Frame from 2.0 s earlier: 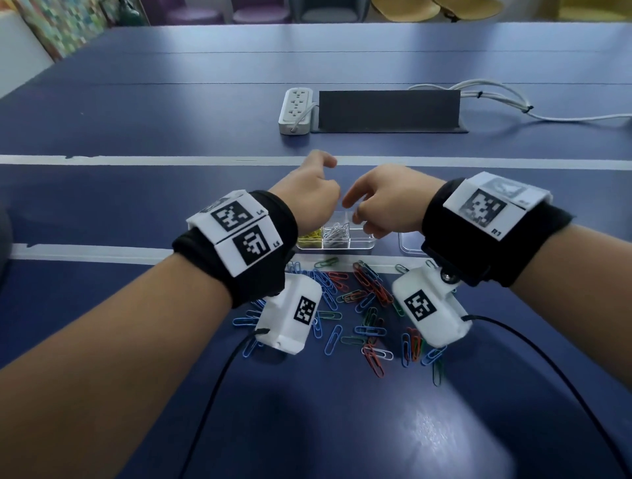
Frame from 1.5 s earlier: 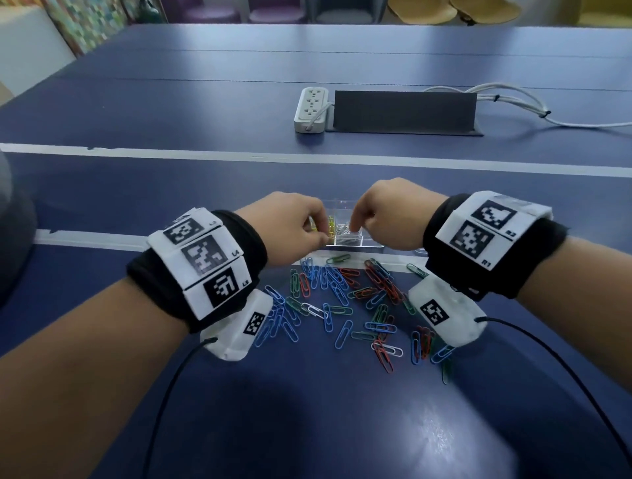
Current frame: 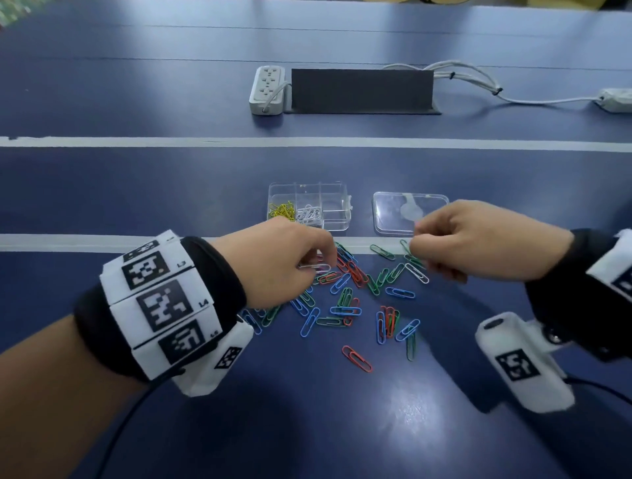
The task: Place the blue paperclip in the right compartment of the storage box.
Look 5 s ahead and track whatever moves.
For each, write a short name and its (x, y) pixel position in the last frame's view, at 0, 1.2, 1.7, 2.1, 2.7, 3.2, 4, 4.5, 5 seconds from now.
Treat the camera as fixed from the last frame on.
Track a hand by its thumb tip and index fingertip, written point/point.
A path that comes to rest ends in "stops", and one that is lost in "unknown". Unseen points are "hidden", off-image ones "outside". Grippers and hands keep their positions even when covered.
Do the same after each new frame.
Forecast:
white paperclip: (316, 268) (315, 205) hidden hidden hidden hidden hidden hidden hidden
left hand: (313, 261)/(338, 264) (315, 190)/(325, 194) (293, 230)/(284, 225) (269, 239)/(256, 238) (273, 259)/(282, 251) (263, 237)/(285, 244) (268, 242)/(288, 241) (291, 272)/(291, 254) (282, 275)/(274, 279)
right hand: (410, 247)/(436, 267) (417, 272)/(407, 273) (324, 196)/(321, 198) (305, 185)/(302, 196) (286, 262)/(295, 252) (307, 235)/(285, 242) (306, 236)/(288, 246) (296, 250)/(302, 257) (333, 184)/(312, 183)

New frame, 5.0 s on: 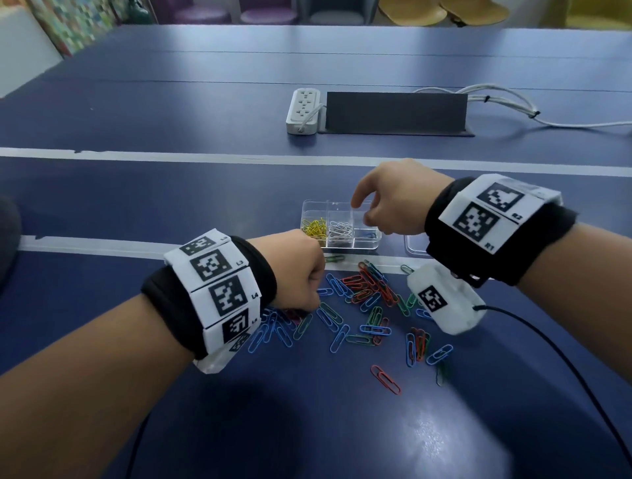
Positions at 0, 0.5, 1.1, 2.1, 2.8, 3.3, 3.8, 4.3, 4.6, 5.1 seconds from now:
blue paperclip: (410, 350) (410, 350) (410, 350) (410, 350) (403, 356) (396, 364) hidden hidden hidden hidden
left hand: (316, 291)/(309, 294) (378, 216)/(378, 217) (382, 216)/(397, 218) (385, 323)/(378, 328) (364, 307)/(362, 312) (342, 331)/(371, 329) (344, 326)/(348, 329) (362, 214)/(367, 214) (374, 219)/(376, 209) (351, 242)/(350, 244)
right hand: (368, 205)/(347, 203) (392, 201)/(370, 207) (425, 319)/(417, 311) (435, 338)/(438, 337) (402, 353)/(400, 352) (395, 361)/(380, 358) (379, 252)/(381, 252) (377, 201)/(356, 199) (390, 204)/(358, 186) (387, 220)/(356, 230)

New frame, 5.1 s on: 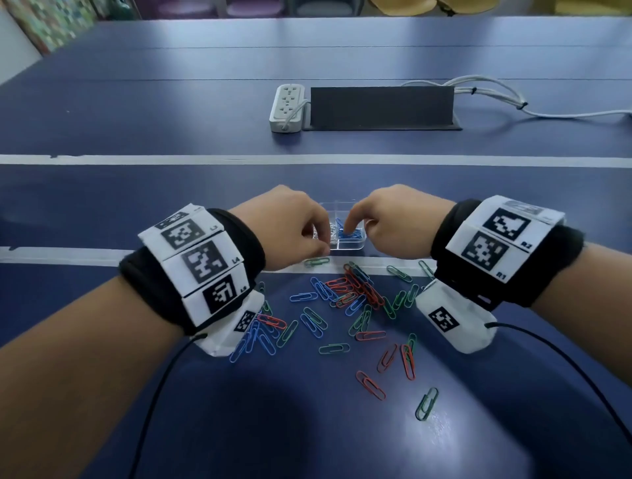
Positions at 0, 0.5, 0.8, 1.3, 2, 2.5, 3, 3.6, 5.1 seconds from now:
left hand: (332, 244)/(331, 246) (330, 286)/(340, 274) (325, 286)/(325, 288) (305, 272)/(325, 275) (318, 299)/(309, 286) (312, 297)/(307, 301) (286, 291)/(270, 288) (273, 283)/(279, 284) (354, 212)/(355, 217)
right hand: (368, 220)/(338, 231) (350, 269)/(345, 268) (365, 258)/(346, 267) (355, 298)/(363, 297) (356, 298)/(375, 302) (360, 303)/(374, 304) (326, 314)/(320, 313) (287, 354)/(305, 323) (369, 198)/(335, 199)

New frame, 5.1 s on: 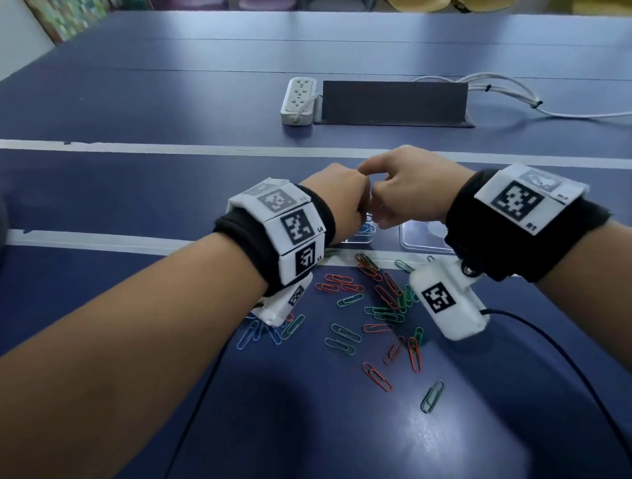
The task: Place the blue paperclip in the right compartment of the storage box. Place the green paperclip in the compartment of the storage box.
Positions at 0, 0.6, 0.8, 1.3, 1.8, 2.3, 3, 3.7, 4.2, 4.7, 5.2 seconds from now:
left hand: (365, 206)/(365, 211) (348, 217)/(370, 192) (339, 212)/(360, 185) (345, 219)/(364, 193) (334, 214)/(347, 193) (336, 222)/(346, 204) (337, 226)/(345, 210) (336, 229)/(346, 213) (312, 230)/(319, 219) (253, 300)/(254, 285) (241, 296)/(236, 301)
right hand: (381, 192)/(346, 192) (371, 206)/(358, 195) (365, 221)/(358, 213) (359, 223)/(356, 219) (344, 224)/(347, 215) (356, 216)/(348, 217) (360, 206)/(359, 208) (362, 202)/(353, 204) (382, 197)/(355, 208) (268, 279)/(254, 282) (246, 307)/(257, 297)

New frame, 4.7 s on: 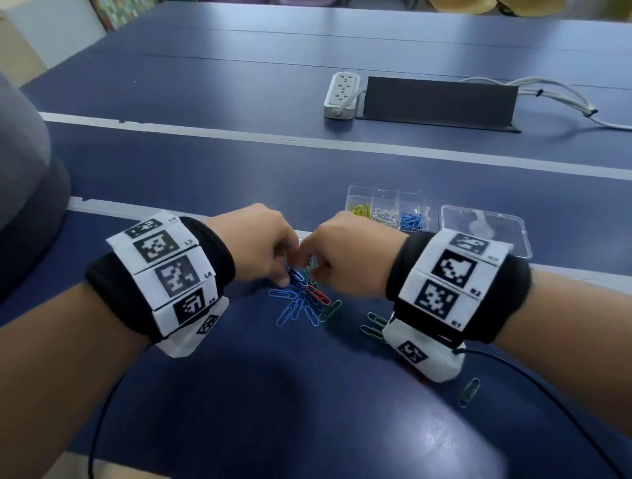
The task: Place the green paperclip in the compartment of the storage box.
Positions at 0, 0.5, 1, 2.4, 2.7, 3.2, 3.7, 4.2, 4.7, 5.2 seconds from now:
bunch of blue paperclips: (295, 300) (295, 300) (296, 304) (284, 294) (282, 280) (330, 248) (374, 219) (414, 192) (415, 211) (415, 211)
left hand: (292, 282)/(294, 268) (282, 276)/(279, 280) (295, 300)/(304, 281) (275, 292)/(284, 294) (278, 284)/(289, 286) (268, 264)/(285, 274) (354, 211)/(353, 226) (423, 181)/(435, 177) (433, 166)/(431, 146) (417, 177)/(433, 181)
right hand: (310, 263)/(294, 264) (287, 287)/(296, 280) (315, 270)/(297, 282) (307, 288)/(303, 284) (311, 264)/(314, 266) (303, 268)/(288, 269) (396, 177)/(384, 187) (430, 181)/(419, 181) (433, 179)/(424, 180) (446, 195)/(424, 203)

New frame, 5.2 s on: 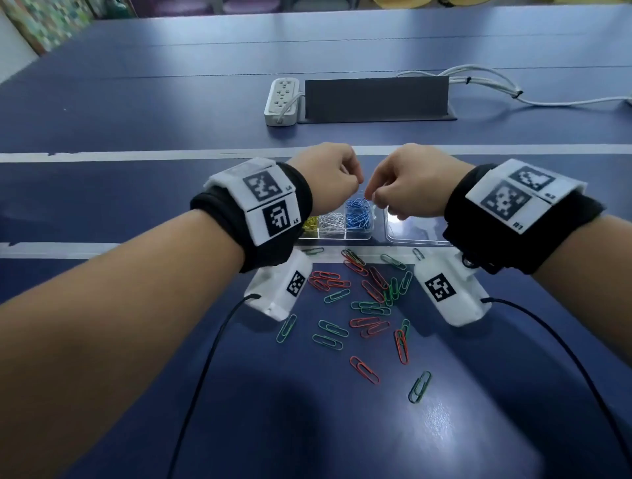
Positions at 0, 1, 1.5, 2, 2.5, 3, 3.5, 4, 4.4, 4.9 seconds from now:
green paperclip: (286, 328) (286, 328) (286, 328) (286, 328) (286, 328) (292, 306) (308, 266) (322, 231) (332, 205) (332, 205)
green paperclip: (419, 255) (419, 255) (419, 255) (419, 255) (420, 263) (378, 226) hidden hidden hidden hidden
left hand: (349, 177)/(364, 180) (314, 245)/(311, 254) (288, 250)/(300, 255) (292, 273)/(298, 260) (307, 269)/(301, 279) (294, 319)/(301, 315) (304, 217)/(317, 212) (332, 191)/(349, 193) (331, 182)/(350, 180) (357, 290)/(350, 286)
right hand: (379, 192)/(361, 202) (347, 249)/(361, 255) (339, 255)/(343, 253) (363, 243)/(345, 251) (408, 249)/(427, 257) (381, 233)/(361, 236) (330, 180)/(312, 177) (386, 187)/(371, 172) (416, 227)/(405, 227) (414, 269)/(397, 271)

